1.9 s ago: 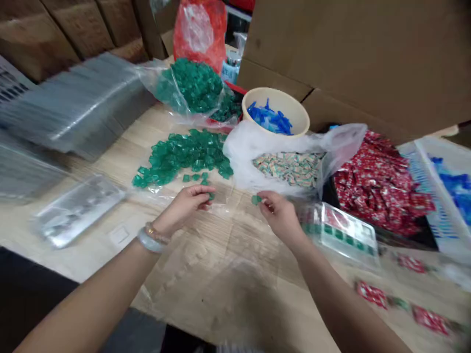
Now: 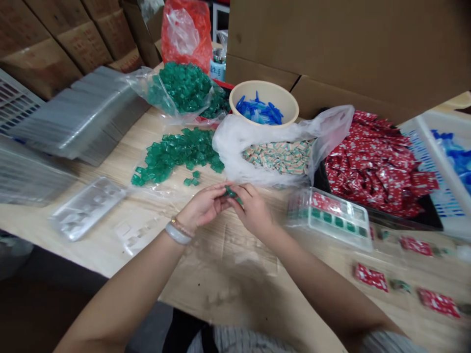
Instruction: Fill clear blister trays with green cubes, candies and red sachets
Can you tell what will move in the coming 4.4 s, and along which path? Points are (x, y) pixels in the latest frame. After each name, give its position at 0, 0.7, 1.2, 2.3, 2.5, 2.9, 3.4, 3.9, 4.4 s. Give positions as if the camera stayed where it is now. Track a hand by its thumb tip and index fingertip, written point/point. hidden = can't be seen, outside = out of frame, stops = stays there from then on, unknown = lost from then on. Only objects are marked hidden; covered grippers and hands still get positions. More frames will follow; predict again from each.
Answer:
translucent green cube: (230, 193) (250, 200) (247, 199) (243, 201) stops
translucent green cube: hidden hidden hidden (263, 207) (246, 202) (251, 203) stops
left hand: (226, 191)/(232, 184) (256, 201)/(253, 195) (257, 201)/(254, 196) (244, 219)/(247, 206) (236, 216)/(240, 205) (238, 211)/(245, 202) (252, 208)/(252, 204) (257, 207)/(250, 210) (258, 212)/(249, 217)
right hand: (234, 199)/(229, 190) (252, 202)/(243, 197) (252, 208)/(247, 196) (264, 212)/(258, 206) (251, 206)/(246, 204) (255, 208)/(251, 204) (252, 210)/(251, 205) (251, 216)/(253, 212) (256, 218)/(252, 215)

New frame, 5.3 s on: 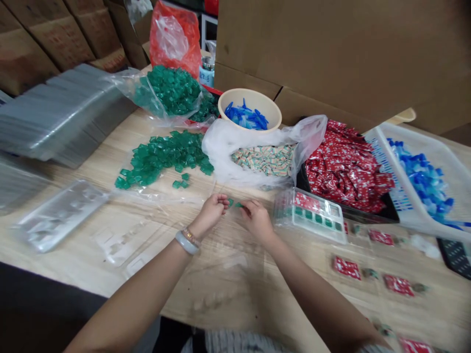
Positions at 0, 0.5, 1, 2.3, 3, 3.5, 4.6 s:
translucent green cube: hidden hidden hidden (258, 220) (246, 211) (250, 214) (250, 214)
translucent green cube: hidden hidden hidden hidden (196, 181) (250, 230) (254, 219)
left hand: (224, 208)/(228, 198) (227, 208)/(230, 200) (225, 208)/(230, 201) (228, 209)/(230, 200) (193, 185)/(197, 180) (257, 237)/(257, 236) (248, 213)/(250, 216)
right hand: (242, 208)/(238, 205) (243, 205)/(238, 206) (240, 209)/(236, 208) (255, 224)/(252, 221) (246, 214)/(243, 211) (256, 241)/(253, 229) (257, 222)/(255, 210)

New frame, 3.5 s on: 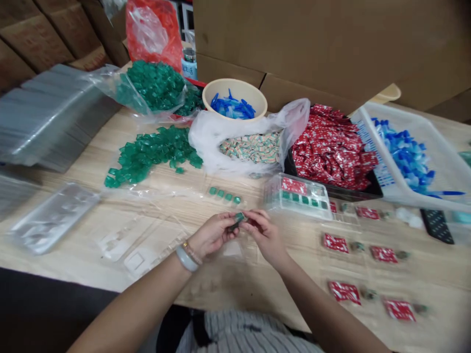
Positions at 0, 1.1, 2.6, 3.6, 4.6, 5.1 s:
translucent green cube: (240, 217) (246, 206) (248, 198) stops
translucent green cube: (230, 228) hidden (258, 240) (253, 228) stops
left hand: (245, 222)/(246, 221) (237, 201)/(239, 204) (238, 263)/(239, 251) (174, 191)/(204, 199) (159, 160)/(160, 158) (177, 167)/(179, 166)
right hand: (245, 225)/(242, 215) (248, 208)/(245, 198) (260, 244)/(256, 241) (204, 226)/(198, 227) (191, 159)/(188, 158) (189, 166)/(193, 172)

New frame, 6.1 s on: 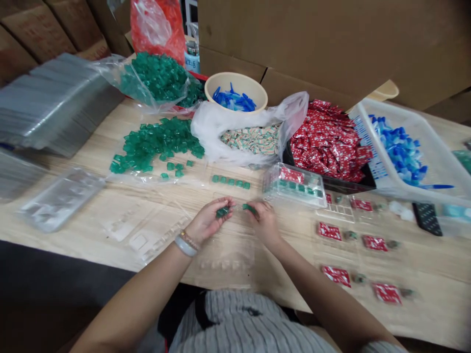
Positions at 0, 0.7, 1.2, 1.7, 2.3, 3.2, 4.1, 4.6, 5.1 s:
translucent green cube: (222, 211) (220, 210) (197, 188) (177, 168) (173, 165) (202, 175) (232, 208) stops
translucent green cube: hidden hidden hidden (169, 174) (166, 171) hidden (212, 200) (218, 195) (220, 197)
left hand: (228, 202)/(230, 200) (225, 201)/(227, 198) (201, 181)/(203, 171) (174, 161)/(175, 157) (172, 166)/(171, 156) (203, 175)/(207, 177) (216, 207)/(217, 195) (218, 197)/(221, 195) (219, 198)/(224, 199)
right hand: (246, 211)/(245, 206) (240, 215)/(239, 206) (207, 176)/(204, 181) (188, 138)/(192, 143) (188, 61)/(191, 71) (201, 176)/(198, 172) (231, 211)/(227, 205) (223, 198)/(221, 196) (225, 196)/(221, 200)

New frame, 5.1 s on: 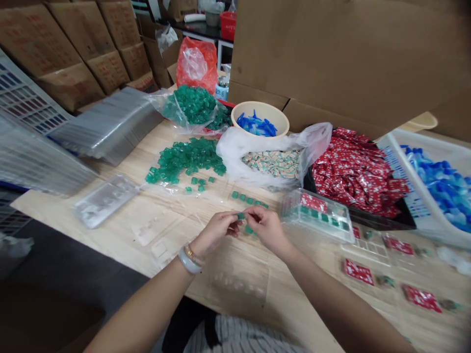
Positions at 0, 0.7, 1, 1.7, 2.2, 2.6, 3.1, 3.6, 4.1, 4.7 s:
translucent green cube: (241, 216) (237, 217) (230, 207) (228, 206) (206, 181) (203, 173) (199, 167) (190, 165) (203, 159) (242, 224)
left hand: (241, 217)/(245, 219) (235, 218)/(243, 217) (233, 208)/(233, 204) (226, 208)/(238, 203) (211, 181)/(212, 178) (206, 174)/(205, 172) (202, 166)/(206, 164) (195, 164)/(193, 167) (206, 161)/(204, 163) (220, 187)/(224, 183)
right hand: (246, 216)/(242, 219) (246, 207)/(244, 209) (243, 215)/(241, 219) (227, 207)/(230, 206) (226, 186)/(228, 185) (206, 180)/(208, 182) (208, 178)/(211, 180) (217, 96)/(216, 97) (201, 146)/(197, 143) (241, 226)/(241, 227)

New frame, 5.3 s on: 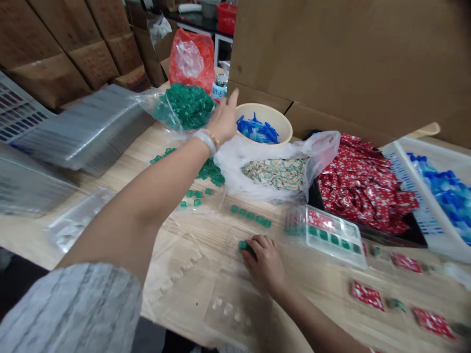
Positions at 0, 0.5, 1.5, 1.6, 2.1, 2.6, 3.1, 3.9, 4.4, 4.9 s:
translucent green cube: hidden hidden (213, 199) (218, 207) (237, 241) (242, 240) (241, 239) hidden hidden hidden
translucent green cube: hidden hidden (189, 213) (193, 219) (221, 242) hidden hidden (224, 246) (222, 239) (222, 241)
left hand: (234, 109)/(234, 103) (204, 205)/(205, 200) (193, 214)/(198, 205) (197, 220)/(203, 211) (235, 242)/(235, 240) (231, 239)/(230, 243) (233, 241)/(236, 247) (231, 254)/(228, 246) (222, 244)/(221, 239) (221, 243)/(220, 245)

